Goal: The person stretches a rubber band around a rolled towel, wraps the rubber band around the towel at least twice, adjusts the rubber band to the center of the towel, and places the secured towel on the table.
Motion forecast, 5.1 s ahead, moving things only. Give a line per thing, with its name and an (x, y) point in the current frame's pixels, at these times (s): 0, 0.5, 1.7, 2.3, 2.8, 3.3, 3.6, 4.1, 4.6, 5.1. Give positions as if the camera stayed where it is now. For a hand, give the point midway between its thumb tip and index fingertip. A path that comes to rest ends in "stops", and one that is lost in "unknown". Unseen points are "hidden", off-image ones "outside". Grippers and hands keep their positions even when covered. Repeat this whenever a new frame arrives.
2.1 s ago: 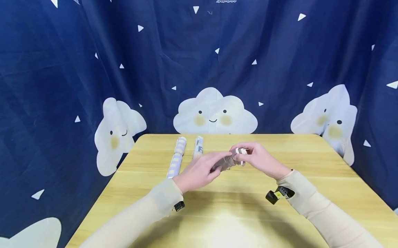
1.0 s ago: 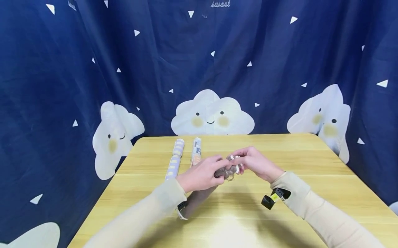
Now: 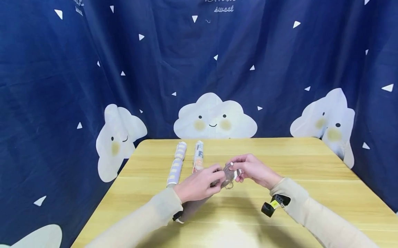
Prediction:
brown rolled towel with white trim: (213, 186) (213, 184) (214, 183) (218, 175) (216, 180) (221, 177) (220, 179) (219, 182) stops
thin rubber band: (229, 183) (230, 181) (230, 184) (228, 177) (224, 178) (228, 173) (229, 175) (226, 180) (222, 178) (223, 172)
left hand: (220, 185) (222, 172) (226, 181) (218, 180) (218, 176) (231, 175) (229, 177) (225, 185) (220, 183) (223, 176)
right hand: (227, 168) (226, 164) (230, 165) (234, 160) (226, 166) (229, 163) (230, 165) (231, 165) (230, 163) (228, 160)

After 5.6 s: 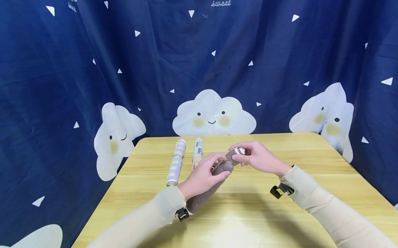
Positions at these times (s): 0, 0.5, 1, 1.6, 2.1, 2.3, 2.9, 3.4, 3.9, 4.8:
thin rubber band: (226, 165) (228, 169) (231, 169) (234, 169) (231, 168) (229, 169) (232, 167) (230, 171) (231, 171) (226, 168)
left hand: (228, 167) (228, 173) (227, 175) (235, 172) (230, 171) (228, 172) (229, 170) (224, 178) (224, 184) (222, 171)

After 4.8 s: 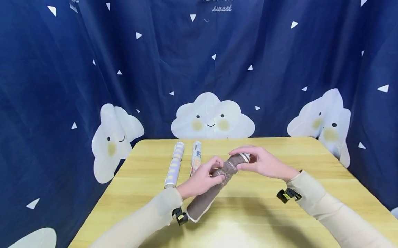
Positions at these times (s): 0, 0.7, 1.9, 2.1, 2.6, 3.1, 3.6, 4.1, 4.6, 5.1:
brown rolled towel with white trim: (220, 179) (222, 176) (223, 180) (225, 180) (223, 177) (221, 177) (221, 173) (221, 171) (222, 173) (218, 176)
left hand: (222, 174) (230, 174) (226, 186) (225, 187) (225, 181) (224, 176) (227, 172) (225, 177) (224, 182) (219, 176)

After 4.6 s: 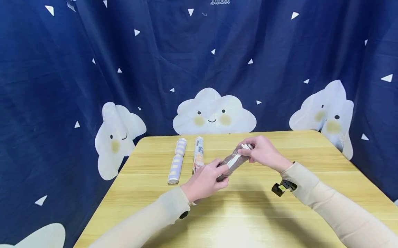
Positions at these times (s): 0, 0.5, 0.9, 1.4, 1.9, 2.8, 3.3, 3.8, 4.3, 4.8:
thin rubber band: (226, 171) (223, 169) (227, 169) (229, 167) (232, 168) (229, 169) (230, 163) (230, 163) (231, 164) (229, 168)
left hand: (226, 177) (220, 171) (227, 174) (229, 170) (226, 180) (227, 172) (230, 170) (227, 173) (225, 178) (224, 172)

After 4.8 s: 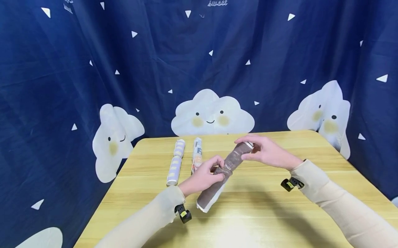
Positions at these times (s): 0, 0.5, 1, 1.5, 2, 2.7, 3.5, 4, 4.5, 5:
thin rubber band: (227, 169) (226, 168) (229, 166) (229, 168) (229, 167) (226, 168) (231, 174) (234, 180) (232, 180) (232, 176)
left hand: (223, 173) (228, 172) (228, 172) (226, 179) (229, 175) (222, 179) (231, 175) (232, 184) (227, 186) (231, 179)

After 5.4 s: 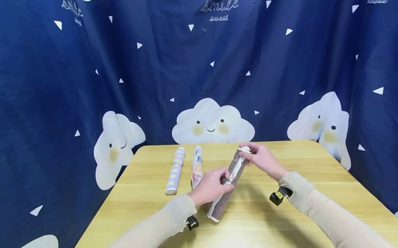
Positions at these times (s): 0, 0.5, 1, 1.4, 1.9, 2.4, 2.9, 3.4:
brown rolled towel with white trim: (229, 182) (225, 173) (225, 171) (225, 171) (222, 168) stops
thin rubber band: (230, 181) (226, 171) (225, 167) (225, 167) (221, 164) stops
left hand: (230, 184) (225, 173) (224, 171) (222, 171) (215, 171) (208, 173) (206, 174) (205, 176)
right hand: (238, 150) (231, 162) (225, 163) (225, 163) (222, 162) stops

